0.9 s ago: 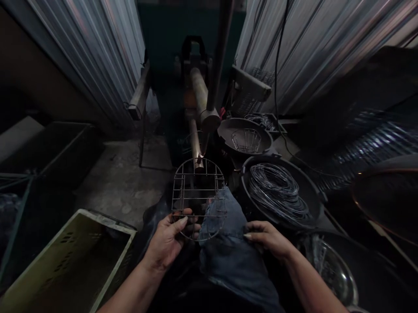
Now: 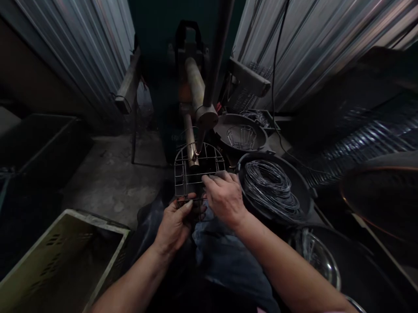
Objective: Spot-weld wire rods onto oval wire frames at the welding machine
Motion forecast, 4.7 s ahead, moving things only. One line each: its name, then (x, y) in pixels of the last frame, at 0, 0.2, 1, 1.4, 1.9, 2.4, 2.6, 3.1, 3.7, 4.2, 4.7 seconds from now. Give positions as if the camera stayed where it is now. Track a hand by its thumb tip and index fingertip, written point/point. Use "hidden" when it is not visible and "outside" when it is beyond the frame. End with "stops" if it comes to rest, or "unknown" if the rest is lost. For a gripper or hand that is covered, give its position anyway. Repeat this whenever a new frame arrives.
oval wire grid rack: (199, 177) (199, 176) (197, 173) (195, 174) (193, 164) (193, 160) (192, 159) (194, 162) (193, 157) (193, 156) (195, 217)
short wire rod: (198, 175) (197, 175) (195, 172) (192, 173) (190, 163) (190, 158) (189, 158) (190, 159) (191, 151) (191, 153) hidden
left hand: (193, 203)/(193, 196) (193, 203)/(192, 196) (191, 199)/(192, 193) (191, 198)/(192, 194) (189, 184)/(188, 179) (189, 179)/(189, 175) (189, 178)/(190, 174) (189, 178)/(189, 174) (189, 171)/(189, 166) (189, 170)/(190, 165) (175, 225)/(180, 221)
right hand: (206, 186)/(201, 178) (205, 185)/(202, 180) (202, 180)/(197, 182) (202, 181)/(196, 183) (196, 168)/(192, 169) (197, 164)/(193, 166) (197, 163)/(194, 165) (197, 164)/(193, 166) (206, 154)/(203, 153) (205, 153)/(201, 154) (222, 194)/(219, 181)

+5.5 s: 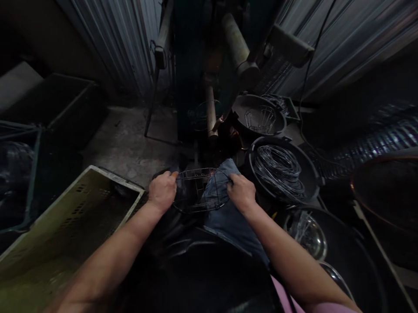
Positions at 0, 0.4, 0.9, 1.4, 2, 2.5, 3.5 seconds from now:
oval wire grid rack: (201, 190) (201, 191) (212, 201) (213, 208) (213, 204) (195, 192) (180, 184)
thin wire ring: hidden hidden hidden hidden hidden (227, 185) (215, 138)
left hand: (174, 180)/(177, 173) (173, 180)/(174, 174) (180, 187)/(184, 181) (181, 193)/(185, 187) (181, 196)/(185, 190) (174, 186)/(173, 176) (157, 189)/(156, 180)
right hand: (231, 182)/(227, 179) (230, 184)/(229, 181) (244, 200)/(238, 198) (246, 217)/(239, 214) (235, 190)/(229, 188) (251, 183)/(247, 178) (232, 131)/(235, 129)

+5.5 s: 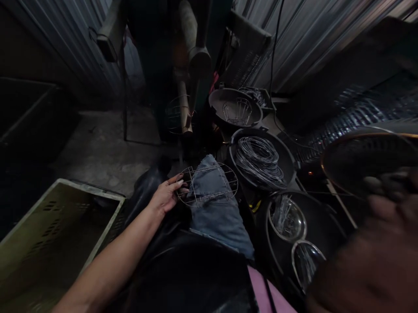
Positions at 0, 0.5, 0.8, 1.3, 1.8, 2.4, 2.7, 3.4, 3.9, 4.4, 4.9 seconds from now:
oval wire grid rack: (207, 184) (200, 196) (204, 199) (203, 200) (206, 198) (208, 198) (208, 198) (207, 200) (210, 199) (203, 203) (218, 206)
oval wire ring: hidden hidden hidden (204, 200) (207, 198) (208, 198) (208, 198) (207, 200) (210, 198) (203, 200) (218, 205)
left hand: (185, 183)/(185, 175) (177, 209)/(184, 210) (174, 199)/(172, 180) (164, 188)/(177, 190) (176, 202)/(177, 188) (181, 201)/(181, 189) (183, 202)/(184, 192) (181, 205)/(183, 197) (175, 200)/(174, 185) (178, 218)/(178, 192) (195, 211)/(200, 196)

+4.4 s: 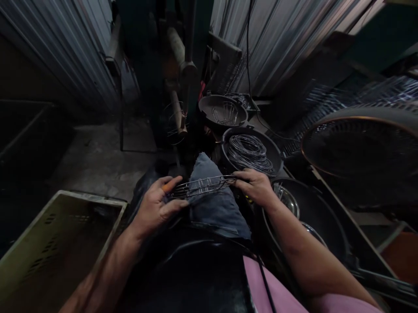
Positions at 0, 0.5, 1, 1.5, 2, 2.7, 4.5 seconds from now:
oval wire grid rack: (202, 186) (216, 185) (217, 180) (214, 174) (203, 179) (203, 182) (186, 186)
oval wire ring: (202, 183) (216, 185) (217, 180) (214, 172) (203, 179) (203, 182) (186, 186)
left hand: (183, 199)/(181, 178) (196, 191)/(200, 179) (201, 183)/(204, 177) (189, 172)/(189, 164) (181, 173)/(183, 170) (177, 178)/(181, 174) (163, 174)/(167, 173)
right hand: (231, 181)/(230, 176) (232, 190)/(229, 180) (232, 181)/(232, 181) (231, 160)/(231, 159) (215, 155)/(216, 159) (215, 153)/(215, 154) (290, 181)/(294, 182)

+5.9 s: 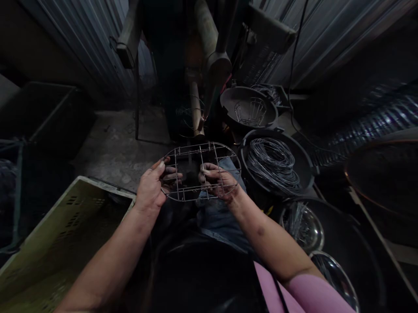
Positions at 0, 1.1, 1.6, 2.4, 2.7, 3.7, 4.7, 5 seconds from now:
oval wire grid rack: (199, 172) (205, 159) (203, 153) (202, 146) (202, 146) hidden (211, 163) (211, 165)
oval wire ring: (199, 172) (205, 159) (203, 153) (202, 146) (202, 146) hidden (211, 163) (211, 165)
short wire rod: (203, 170) (207, 155) (206, 149) (205, 141) (205, 140) hidden (213, 159) (213, 161)
left hand: (166, 165)/(169, 160) (172, 148)/(170, 144) (170, 142)/(169, 139) (170, 134)/(170, 131) (170, 133)/(171, 130) unknown
right hand: (204, 173)/(204, 171) (208, 162)/(207, 160) (206, 155)/(206, 154) (206, 147)/(206, 147) (207, 145)/(207, 146) (312, 223)/(308, 221) (210, 169)/(209, 166) (207, 164)/(205, 161)

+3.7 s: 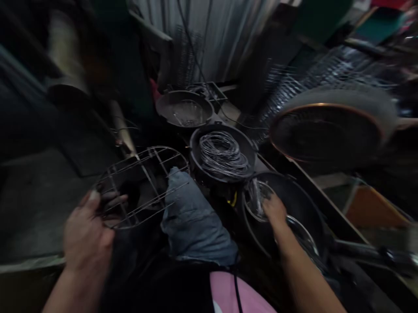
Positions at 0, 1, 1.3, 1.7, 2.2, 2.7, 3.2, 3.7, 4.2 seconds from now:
oval wire grid rack: hidden (137, 196) (135, 200) (137, 198) (133, 189) (130, 181) (130, 177) (130, 180) (133, 236)
oval wire ring: hidden (137, 196) (135, 200) (137, 198) (133, 189) (130, 181) (130, 177) (130, 180) (133, 236)
short wire rod: hidden (137, 191) (136, 194) (138, 191) (136, 182) (132, 175) (131, 171) (133, 173) hidden
short wire rod: hidden (129, 193) (125, 195) (127, 196) (126, 185) (124, 178) (123, 174) (125, 175) hidden
right hand: (264, 200)/(261, 199) (136, 206)/(137, 199) (126, 203)/(128, 197) (131, 207)/(131, 202) (129, 195)/(131, 190) (125, 187)/(127, 183) (123, 183)/(125, 178) (127, 184)/(129, 180) (142, 212)/(133, 193)

